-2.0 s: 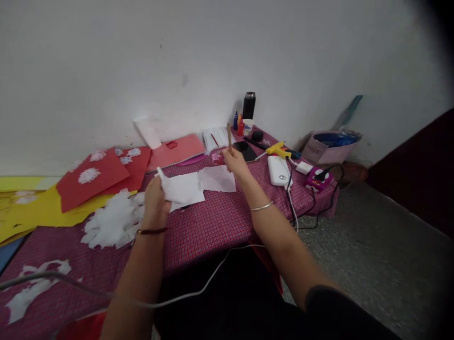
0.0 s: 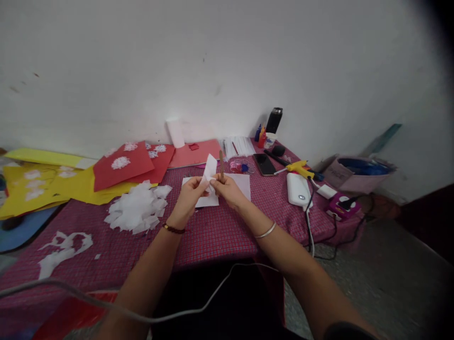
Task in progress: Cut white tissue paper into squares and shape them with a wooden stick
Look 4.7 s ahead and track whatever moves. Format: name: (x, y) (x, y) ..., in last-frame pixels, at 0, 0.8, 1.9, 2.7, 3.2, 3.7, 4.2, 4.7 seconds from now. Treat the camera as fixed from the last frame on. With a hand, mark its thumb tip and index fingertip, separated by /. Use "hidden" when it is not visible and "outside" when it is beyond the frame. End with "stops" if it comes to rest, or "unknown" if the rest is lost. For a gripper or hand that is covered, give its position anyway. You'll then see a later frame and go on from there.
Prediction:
thin wooden stick: (222, 166) (228, 164) (217, 181) (212, 174) (209, 174) (229, 154) (229, 158) (223, 170)
white tissue sheet: (209, 176) (208, 185) (211, 189) (210, 188) (210, 190) (216, 185) (216, 190) (209, 190)
left hand: (209, 182)/(207, 181) (203, 182)/(199, 184) (209, 179)/(208, 186) (205, 184)/(203, 191) (204, 179)/(206, 184) (201, 177)/(198, 172) (209, 189)/(207, 184) (200, 179)/(197, 177)
right hand: (210, 180)/(215, 183) (220, 170)/(221, 177) (212, 185)/(215, 185) (210, 182)/(215, 185) (210, 183)/(217, 185) (220, 172)/(223, 174) (222, 173)/(226, 175) (218, 180)/(223, 180)

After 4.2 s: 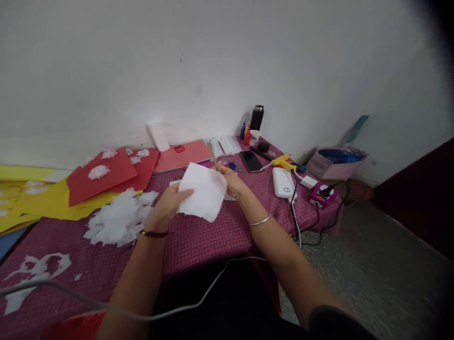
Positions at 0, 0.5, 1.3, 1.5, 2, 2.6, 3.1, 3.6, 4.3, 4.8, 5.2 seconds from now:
thin wooden stick: (214, 159) (209, 171) (198, 172) (201, 172) (201, 173) (198, 173) stops
white tissue sheet: (203, 192) (196, 193) (197, 199) (197, 198) (197, 201) (196, 205) (195, 204) (196, 204) stops
left hand: (195, 192)/(194, 187) (185, 183)/(183, 180) (202, 189)/(197, 190) (201, 189)/(198, 187) (199, 189)/(196, 190) (195, 192)/(195, 193) stops
right hand: (207, 174)/(212, 175) (204, 181)/(210, 181) (202, 174)/(201, 184) (200, 181)/(201, 183) (197, 186)/(201, 185) (196, 188)/(199, 188) (197, 184)/(201, 190) (197, 186)/(200, 187) (199, 184)/(202, 188) (200, 187)/(202, 189) (202, 189)/(201, 189)

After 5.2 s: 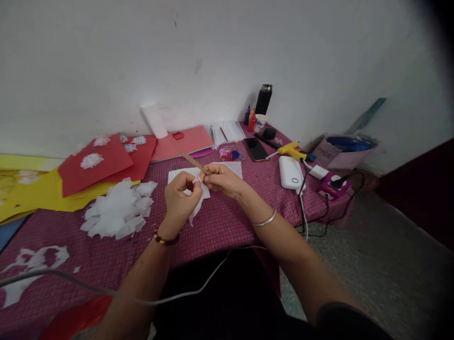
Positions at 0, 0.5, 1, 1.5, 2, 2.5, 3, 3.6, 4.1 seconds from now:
thin wooden stick: (196, 163) (199, 161) (199, 161) (197, 164) (198, 162) (197, 164) (195, 165) (202, 161) (225, 148)
left hand: (197, 185)/(196, 187) (202, 180)/(199, 182) (200, 182)/(197, 181) (201, 183)/(199, 184) (202, 183)/(203, 183) (200, 179)/(203, 185) (202, 183)/(201, 186) (205, 183)/(207, 187) (202, 178)/(204, 182)
right hand: (203, 180)/(202, 180) (202, 181)/(204, 177) (201, 180)/(203, 178) (200, 181)/(202, 179) (201, 177)/(202, 177) (201, 179)/(201, 178) (199, 184)/(201, 180) (203, 169)/(203, 175) (217, 153)/(215, 160)

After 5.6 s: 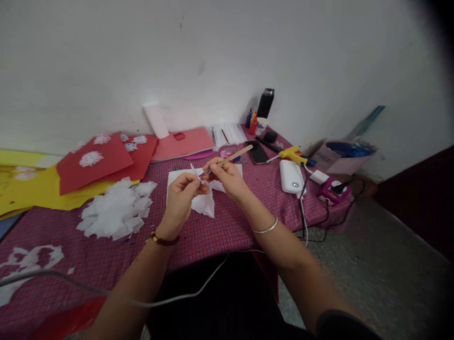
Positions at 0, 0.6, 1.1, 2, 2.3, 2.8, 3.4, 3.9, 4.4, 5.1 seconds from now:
right hand: (209, 163)/(205, 170) (209, 163)/(205, 169) (207, 166)/(205, 173) (204, 172)/(202, 180) (207, 167)/(204, 175) (208, 167)/(205, 174) (206, 171)/(205, 179) (211, 166)/(208, 173) (209, 166)/(207, 173) (205, 171)/(203, 181)

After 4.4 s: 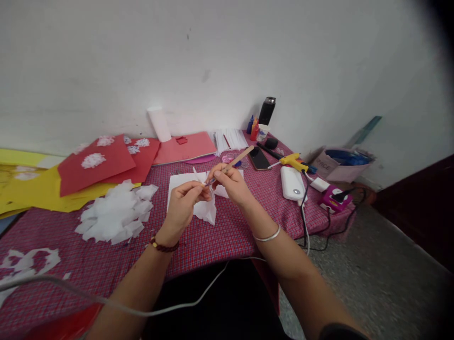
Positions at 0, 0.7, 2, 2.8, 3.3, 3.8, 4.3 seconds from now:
thin wooden stick: (231, 164) (228, 168) (230, 176) (231, 169) (229, 172) (229, 166) (233, 163)
left hand: (204, 186)/(206, 189) (204, 188)/(202, 190) (196, 186)/(200, 191) (198, 184)/(198, 188) (197, 187)/(197, 191) (196, 185)/(195, 186) (202, 186)/(201, 190)
right hand: (213, 172)/(210, 179) (208, 177)/(206, 186) (206, 181)/(199, 183) (208, 178)/(202, 179) (206, 180)/(200, 183) (208, 173)/(206, 175) (213, 169)/(210, 173)

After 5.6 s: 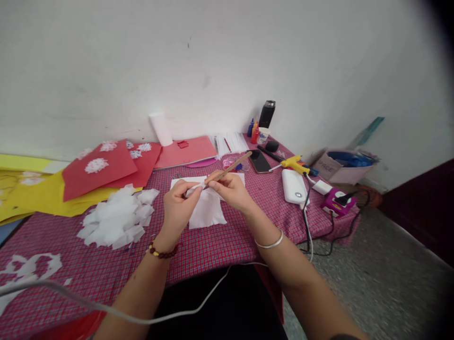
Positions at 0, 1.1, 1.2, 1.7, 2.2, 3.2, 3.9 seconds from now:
white tissue sheet: (206, 205) (198, 193) (198, 193) (200, 195) stops
left hand: (201, 188)/(203, 188) (202, 191)/(207, 187) (202, 191)/(208, 188) (203, 192)/(208, 190) (203, 192)/(208, 191) (202, 193)/(208, 193) (203, 194)/(207, 197)

